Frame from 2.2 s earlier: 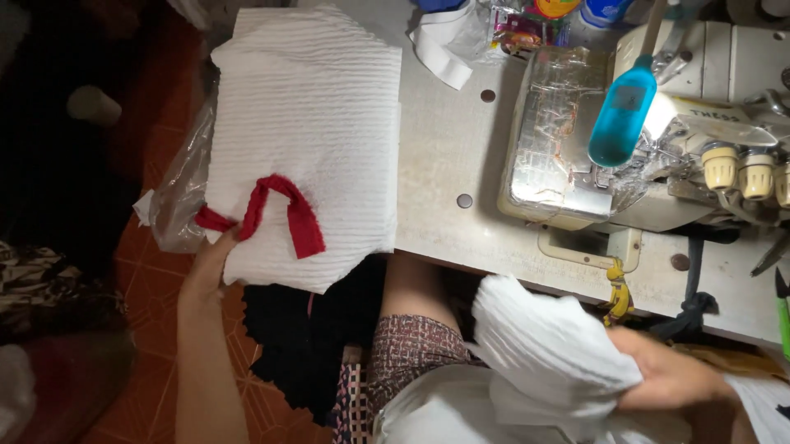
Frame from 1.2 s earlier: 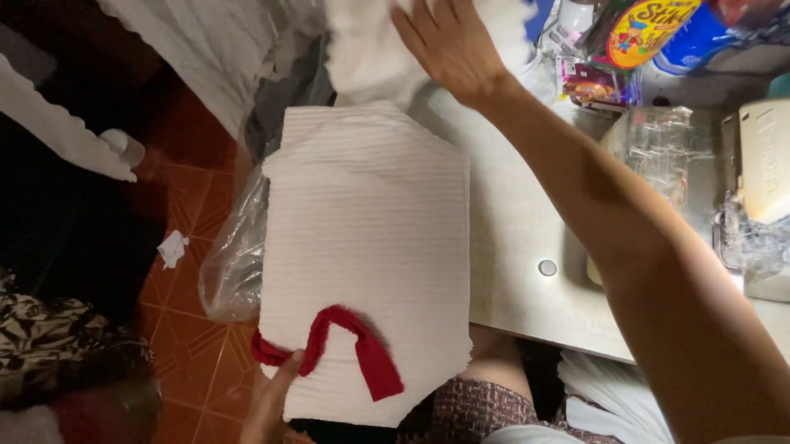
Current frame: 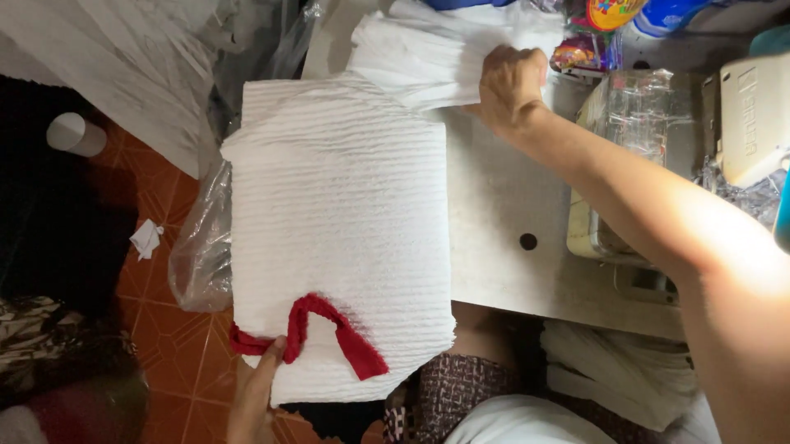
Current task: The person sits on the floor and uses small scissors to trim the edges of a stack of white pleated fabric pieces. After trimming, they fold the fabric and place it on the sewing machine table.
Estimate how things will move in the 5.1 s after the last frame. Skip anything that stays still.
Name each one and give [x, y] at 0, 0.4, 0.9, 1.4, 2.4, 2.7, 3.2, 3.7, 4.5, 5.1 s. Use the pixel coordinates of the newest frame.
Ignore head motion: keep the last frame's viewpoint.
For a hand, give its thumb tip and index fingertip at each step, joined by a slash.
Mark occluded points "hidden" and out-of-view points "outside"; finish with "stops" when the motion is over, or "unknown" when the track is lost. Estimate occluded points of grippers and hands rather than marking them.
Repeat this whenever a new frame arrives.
large stack of white ribbed fabric panels: [342, 237] [341, 248] [346, 246] [341, 241] [442, 300] [429, 288] [461, 325] [482, 427] [466, 362] [474, 370]
red fabric strip: [309, 303] [309, 303] [309, 303] [309, 303] [470, 378] [410, 422] hidden hidden hidden [357, 380]
small stack of white fabric pieces: [444, 52] [450, 64] [452, 65] [455, 96] stops
left hand: [282, 335]/[264, 318] [285, 335]/[260, 328] [287, 335]/[269, 328] [276, 340]/[282, 332] [437, 402]/[410, 362] [303, 420]/[312, 395] [340, 340]/[345, 333] [360, 368]/[364, 362] [354, 353]/[350, 347] [369, 356]/[360, 352]
right hand: [480, 91]/[511, 61] [393, 40]/outside [430, 16]/outside [453, 96]/[452, 88] [518, 340]/[488, 311] [517, 337]/[496, 323] [595, 376]/[572, 372] [581, 386]/[550, 358] [528, 323]/[522, 322] [551, 313]/[543, 315]

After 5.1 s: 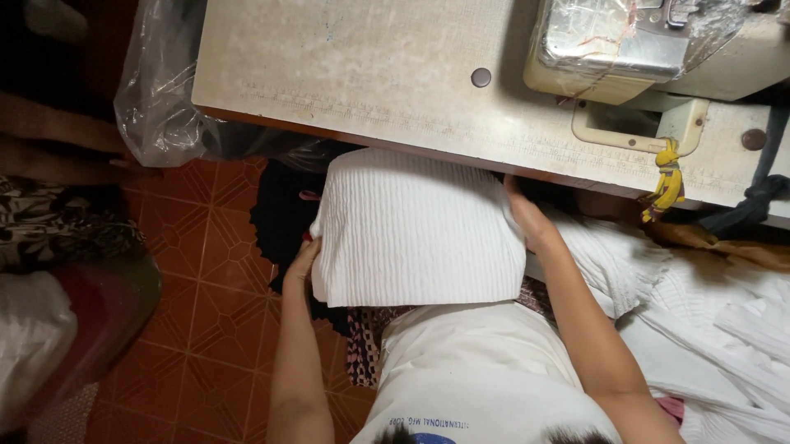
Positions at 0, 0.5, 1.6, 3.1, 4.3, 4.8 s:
large stack of white ribbed fabric panels: [420, 231] [403, 229] stops
red fabric strip: [307, 237] [266, 259] hidden hidden hidden hidden
small stack of white fabric pieces: [611, 265] [611, 265] [611, 265] [604, 258] [628, 264] [605, 239]
left hand: [331, 228]/[328, 230] [264, 251]/[254, 255] [537, 293]/[570, 242] [532, 282]/[537, 277] [558, 269]/[580, 233] [616, 243]/[568, 243]
right hand: [505, 178]/[505, 190] [450, 244]/[455, 211] [603, 365]/[639, 325] [603, 308]/[604, 299] [585, 282]/[608, 279] [540, 291]/[567, 248]

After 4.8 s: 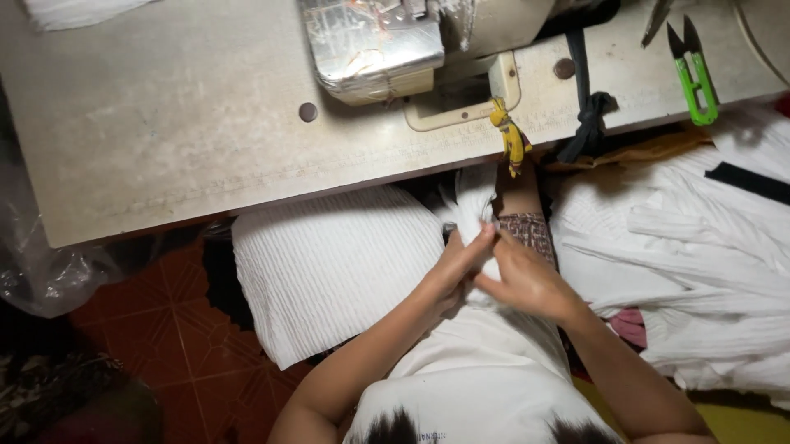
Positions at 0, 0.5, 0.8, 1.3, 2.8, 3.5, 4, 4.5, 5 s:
small stack of white fabric pieces: [476, 222] [417, 265] [273, 190] [228, 117] [210, 119] [167, 120] [157, 125] stops
left hand: [502, 213]/[480, 218] [408, 269]/[424, 256] [272, 198]/[289, 187] [175, 113]/[206, 104] [189, 79]/[153, 40] [158, 93]/[142, 53] [256, 262]/[239, 252] unknown
right hand: [469, 276]/[479, 224] [438, 295]/[411, 291] [332, 203]/[278, 135] [244, 212]/[263, 216] [244, 171]/[235, 109] [262, 246]/[232, 231] [598, 186]/[595, 178] [604, 156]/[636, 135] [711, 149]/[710, 143]

